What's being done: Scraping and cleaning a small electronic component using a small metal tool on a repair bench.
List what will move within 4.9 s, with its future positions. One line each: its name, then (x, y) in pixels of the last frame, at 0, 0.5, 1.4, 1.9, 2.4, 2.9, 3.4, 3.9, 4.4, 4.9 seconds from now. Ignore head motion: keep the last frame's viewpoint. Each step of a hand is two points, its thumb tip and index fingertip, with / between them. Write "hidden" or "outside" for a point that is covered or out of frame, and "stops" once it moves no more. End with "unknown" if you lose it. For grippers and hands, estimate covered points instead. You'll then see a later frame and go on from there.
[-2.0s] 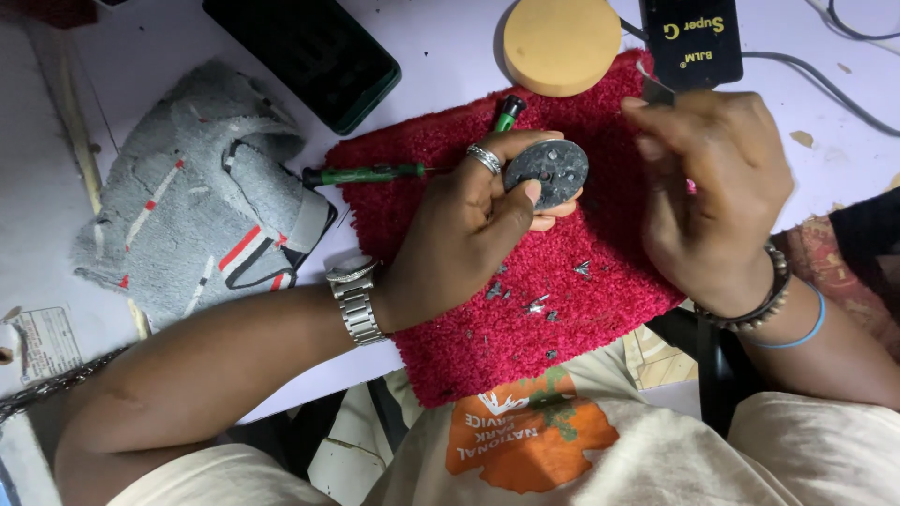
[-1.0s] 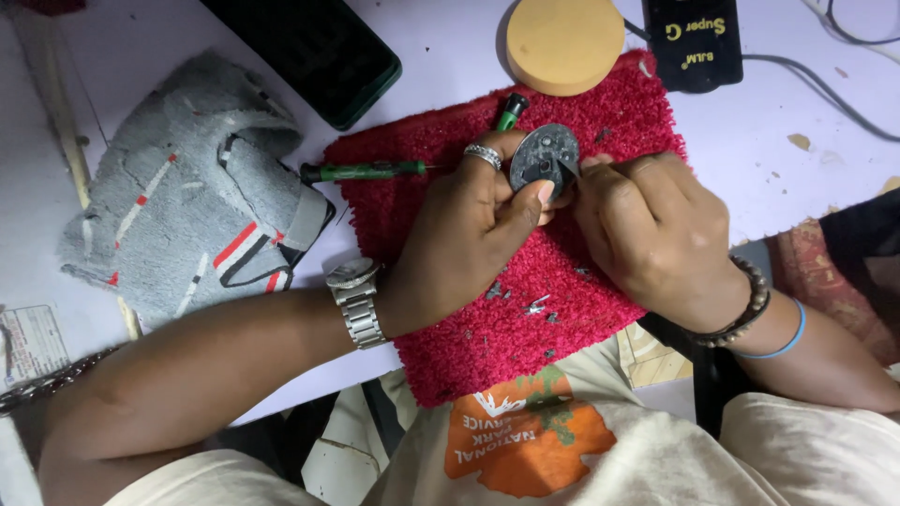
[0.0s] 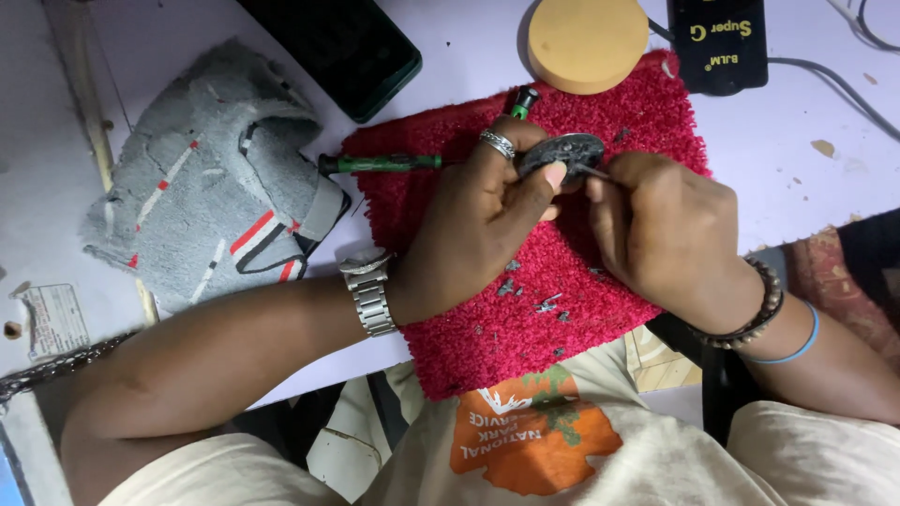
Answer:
flat metal blade: (595, 173) (587, 165) hidden hidden hidden (610, 160) (620, 154) (630, 149) (599, 164) (589, 170)
left hand: (556, 175)/(553, 155) (560, 180)/(558, 137) (554, 172)/(551, 147) (552, 174)/(550, 148) (545, 161)/(552, 135) (528, 145)/(556, 132) (529, 148)/(551, 132) (545, 152)/(561, 123) (552, 156)/(580, 132) (549, 158)/(575, 127)
right hand: (599, 187)/(617, 166) (591, 187)/(607, 173) (583, 205)/(600, 196) (577, 205)/(601, 204) (594, 189)/(608, 176) (625, 170)/(611, 171) (757, 177)/(754, 174) (644, 154)/(645, 172) (609, 169)/(616, 178) (594, 178)/(607, 187)

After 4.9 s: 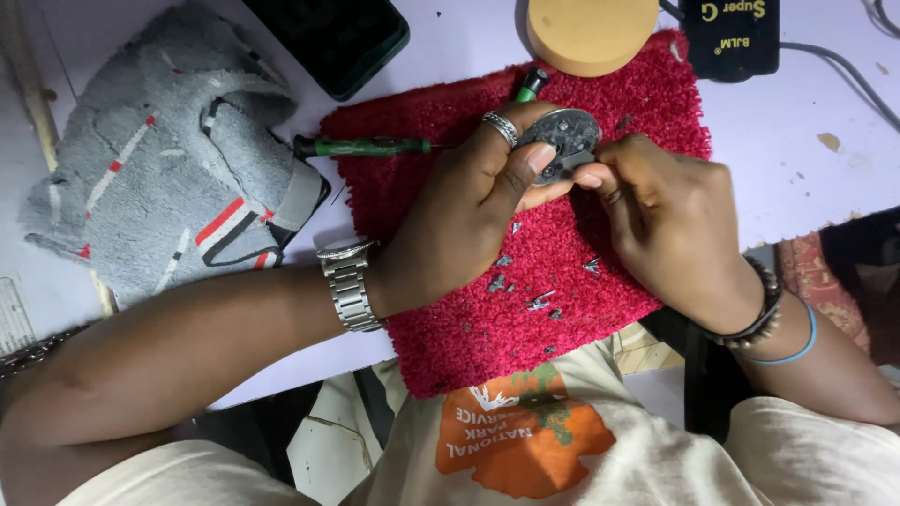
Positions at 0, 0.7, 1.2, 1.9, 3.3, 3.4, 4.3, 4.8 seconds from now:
flat metal blade: (582, 162) (608, 164) (606, 175) (598, 173) (594, 177) (594, 177) (610, 180) (612, 164)
left hand: (541, 149)/(569, 115) (545, 151)/(572, 116) (552, 163)/(575, 153) (549, 166)/(570, 135) (549, 170)/(565, 125) (555, 170)/(583, 142) (547, 178)/(558, 144) (541, 154)/(576, 136)
right hand: (587, 170)/(600, 180) (641, 166)/(646, 210) (631, 176)/(630, 234) (617, 168)/(634, 240) (613, 173)/(631, 246) (613, 174)/(634, 244) (613, 186)/(653, 200) (624, 182)/(622, 213)

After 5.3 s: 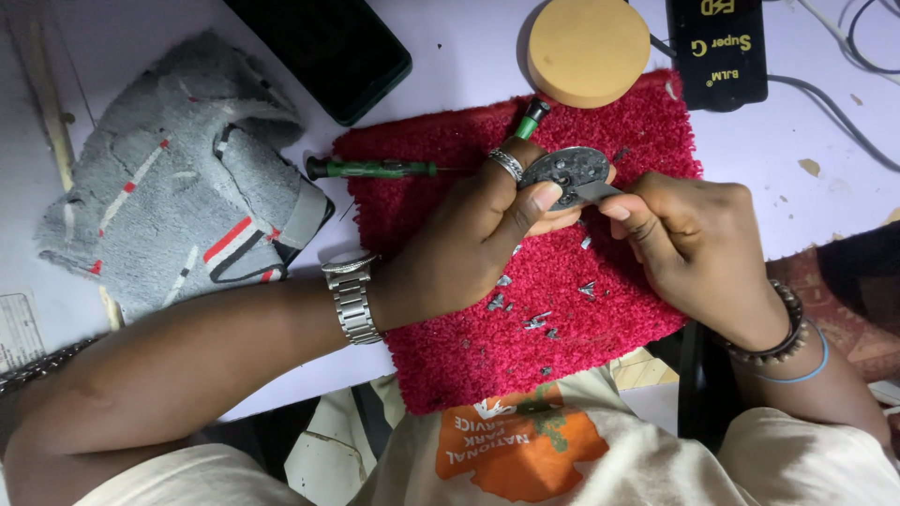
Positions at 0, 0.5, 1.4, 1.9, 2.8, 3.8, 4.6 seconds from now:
left hand: (545, 192)/(563, 172) (551, 202)/(566, 173) (554, 178)/(592, 168) (551, 181)/(590, 154) (548, 179)/(584, 150) (543, 171)/(584, 150) (548, 181)/(582, 139)
right hand: (613, 207)/(621, 239) (597, 209)/(616, 255) (598, 206)/(616, 232) (634, 198)/(649, 195) (602, 202)/(617, 210) stops

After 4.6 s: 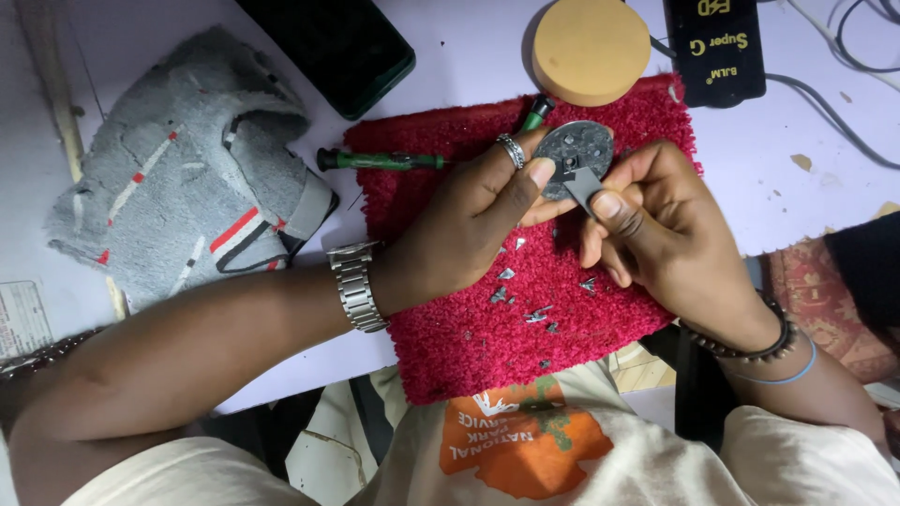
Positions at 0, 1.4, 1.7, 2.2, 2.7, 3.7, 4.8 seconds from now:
round dark gray disc component: (572, 159) (612, 130) (586, 150) (573, 162) (574, 168) (564, 178) (570, 196)
flat metal blade: (586, 191) (636, 151) (612, 166) (602, 174) (604, 178) (616, 178) (599, 208)
left hand: (547, 169)/(580, 131) (641, 442)/(718, 412) outside (635, 493)/outside outside (565, 201)/(572, 142) (566, 194)/(582, 177)
right hand: (601, 195)/(612, 197) (646, 149)/(650, 158) (631, 162)/(634, 170) (620, 170)/(626, 180) (623, 174)/(625, 182) outside/(568, 486) (618, 214)/(624, 230)

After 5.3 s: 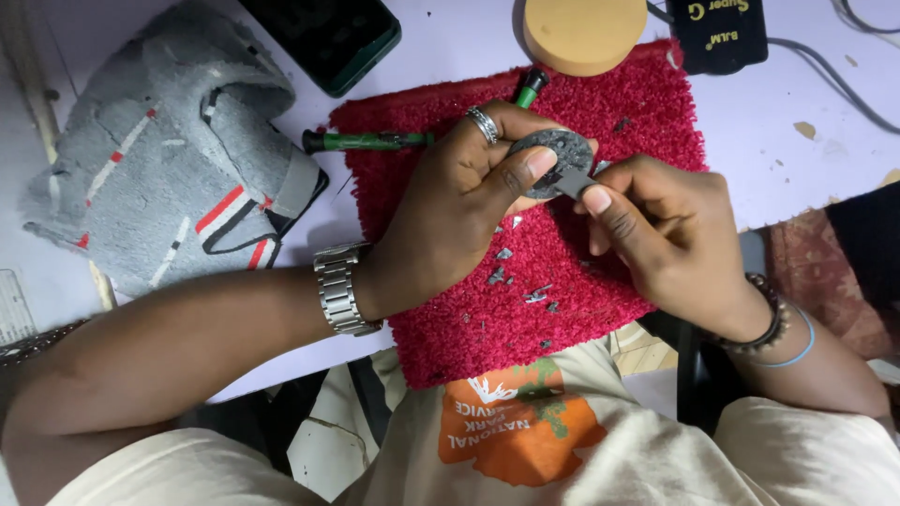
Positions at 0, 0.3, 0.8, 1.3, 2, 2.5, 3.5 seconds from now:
round dark gray disc component: (551, 162) (549, 158) (548, 156) (552, 146) (552, 142) (552, 141) (570, 161)
left hand: (542, 159)/(556, 137) (539, 154)/(549, 128) (540, 152)/(558, 128) (538, 144)/(559, 110) (529, 141)/(571, 98) (528, 136)/(563, 101) (554, 166)/(580, 126)
right hand: (592, 193)/(588, 216) (592, 184)/(577, 214) (591, 183)/(575, 215) (597, 190)/(590, 212) (578, 183)/(566, 214) (580, 187)/(575, 220) (557, 208)/(586, 198)

